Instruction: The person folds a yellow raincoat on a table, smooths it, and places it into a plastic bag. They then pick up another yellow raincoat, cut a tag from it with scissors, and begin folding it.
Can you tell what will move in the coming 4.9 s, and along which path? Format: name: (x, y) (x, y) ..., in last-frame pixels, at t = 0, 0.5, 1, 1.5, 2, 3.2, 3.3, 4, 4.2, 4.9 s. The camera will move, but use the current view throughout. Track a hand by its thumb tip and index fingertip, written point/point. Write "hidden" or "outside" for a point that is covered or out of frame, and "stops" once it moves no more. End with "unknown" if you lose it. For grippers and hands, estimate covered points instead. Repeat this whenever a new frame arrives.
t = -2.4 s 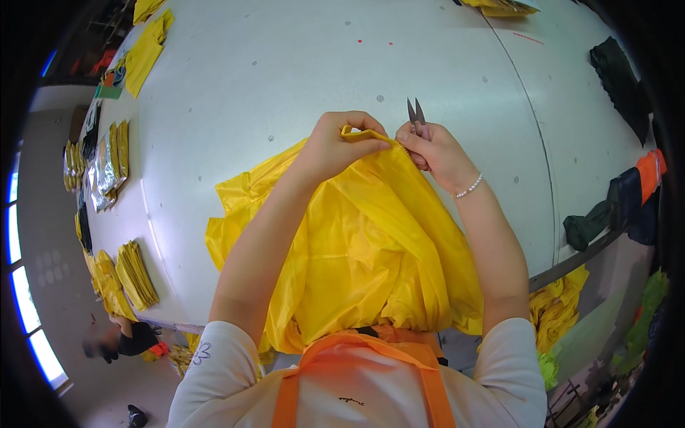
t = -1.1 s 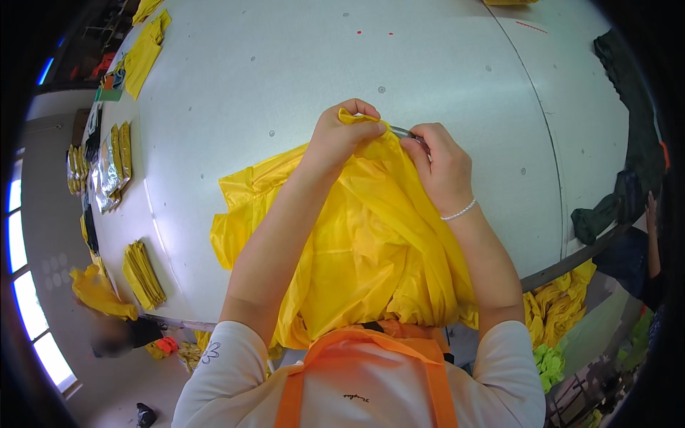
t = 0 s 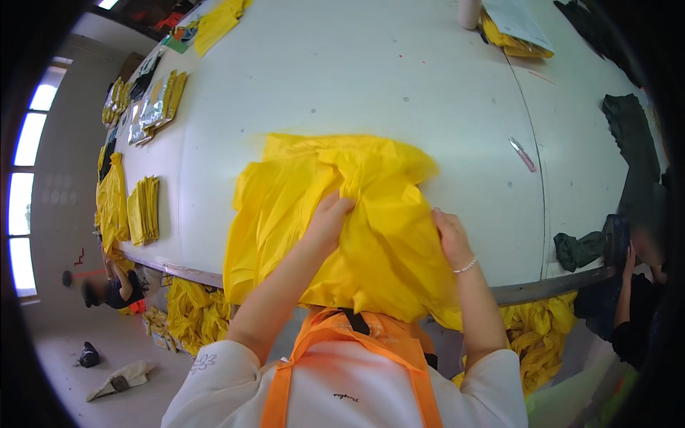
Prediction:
yellow raincoat: (342, 225) (281, 372) (230, 425) (278, 166) (308, 176) (297, 176) (294, 178) (301, 184) (305, 182) (313, 187)
left hand: (358, 205)/(367, 193) (226, 422)/(226, 396) (141, 393)/(127, 380) (161, 87)/(128, 89) (277, 225)/(261, 205) (254, 197)/(240, 179) (257, 213)/(254, 204) (270, 251)/(274, 251) (321, 266)/(323, 261) (342, 267)/(346, 264)
right hand: (424, 214)/(413, 207) (406, 301)/(411, 303) unknown

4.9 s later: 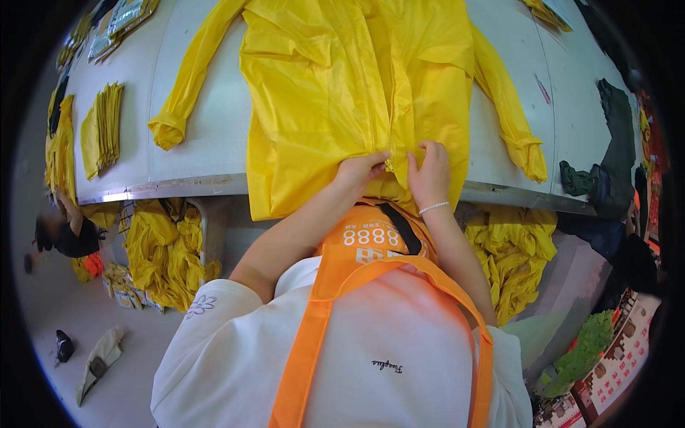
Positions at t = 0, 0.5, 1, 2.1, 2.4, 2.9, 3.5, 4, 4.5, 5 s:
yellow raincoat: (364, 59) (361, 55) (357, 58) (360, 66) (359, 66) (357, 73) (345, 79) (342, 68) (337, 54) (335, 48)
left hand: (384, 153)/(385, 151) (384, 146)/(386, 151) (363, 157)/(370, 157) (368, 161)/(364, 160) (372, 166)/(372, 164) (369, 192)/(365, 180) (364, 228)/(352, 214) (332, 4)/(320, 8) outside/(336, 0) outside
right hand: (412, 145)/(421, 147) (393, 161)/(390, 170) (392, 167)/(392, 172) (381, 168)/(380, 174) (383, 167)/(381, 171) (383, 121)/(381, 116) outside outside outside outside

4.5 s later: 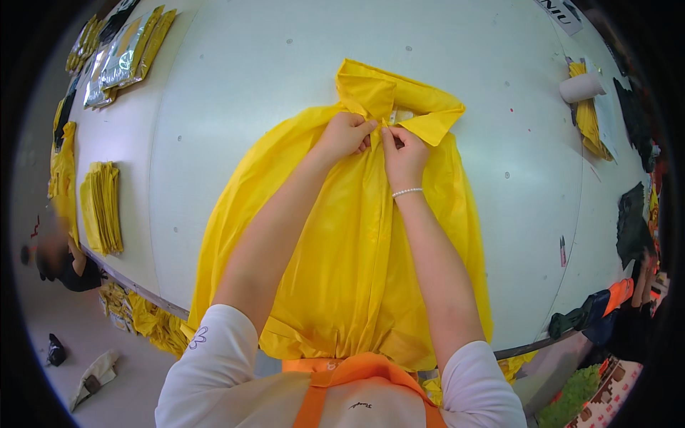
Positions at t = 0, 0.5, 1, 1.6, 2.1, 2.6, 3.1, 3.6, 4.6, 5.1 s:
yellow raincoat: (359, 235) (357, 232) (361, 251) (357, 276) (353, 262) (375, 220) (384, 216) (381, 216) (375, 242) (369, 233)
left hand: (376, 121)/(368, 138) (370, 120)/(366, 138) (374, 227)/(358, 245) (364, 232)/(369, 240) (305, 317)/(285, 290) (326, 237)/(306, 202) (388, 220)/(377, 233) (360, 277)/(352, 281) (371, 326)/(367, 325) (339, 330)/(331, 306)
right hand: (385, 129)/(388, 132) (372, 131)/(380, 130) (380, 231)/(388, 227) (374, 239)/(377, 241) (385, 328)/(406, 306) (421, 238)/(440, 215) (390, 239)/(395, 236) (383, 231)/(392, 229) (366, 326)/(374, 323) (369, 311)/(376, 314)

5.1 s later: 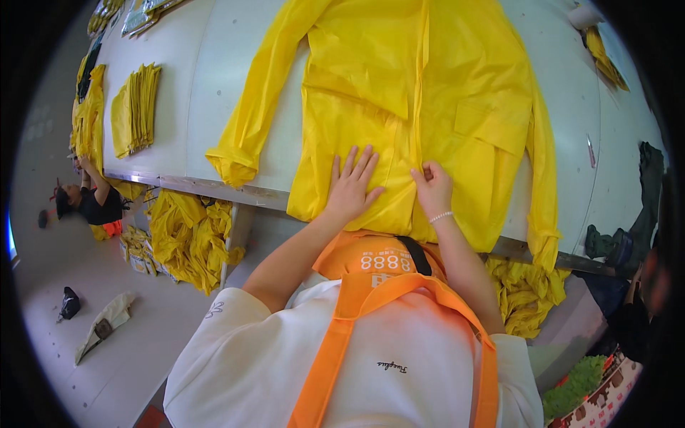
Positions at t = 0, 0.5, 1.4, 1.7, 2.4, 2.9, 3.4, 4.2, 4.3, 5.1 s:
yellow raincoat: (412, 80) (420, 70) (435, 78) (440, 77) (409, 98) (412, 94) (411, 89) (396, 72) (395, 72) (380, 73)
small scissors (thread snips): (591, 151) (591, 151) (591, 151) (591, 151) (585, 140) (476, 126) (426, 156) (333, 97) (335, 96) (324, 98)
left hand: (381, 187)/(374, 154) (410, 161)/(391, 153) (411, 199)/(404, 210) (419, 198)/(396, 203) (394, 238)/(375, 250) (351, 98)/(340, 111) (326, 113)/(338, 115) (328, 112)/(330, 109) (327, 107)/(329, 106) (326, 90)/(331, 94)
right hand: (412, 170)/(420, 174) (422, 147)/(434, 148) (410, 216)/(419, 216) (409, 220)/(413, 219) (580, 142)/(585, 139) (461, 126)/(464, 118) (426, 149)/(420, 150) (331, 101)/(336, 102) (332, 100)/(337, 101) (334, 107)/(343, 97)

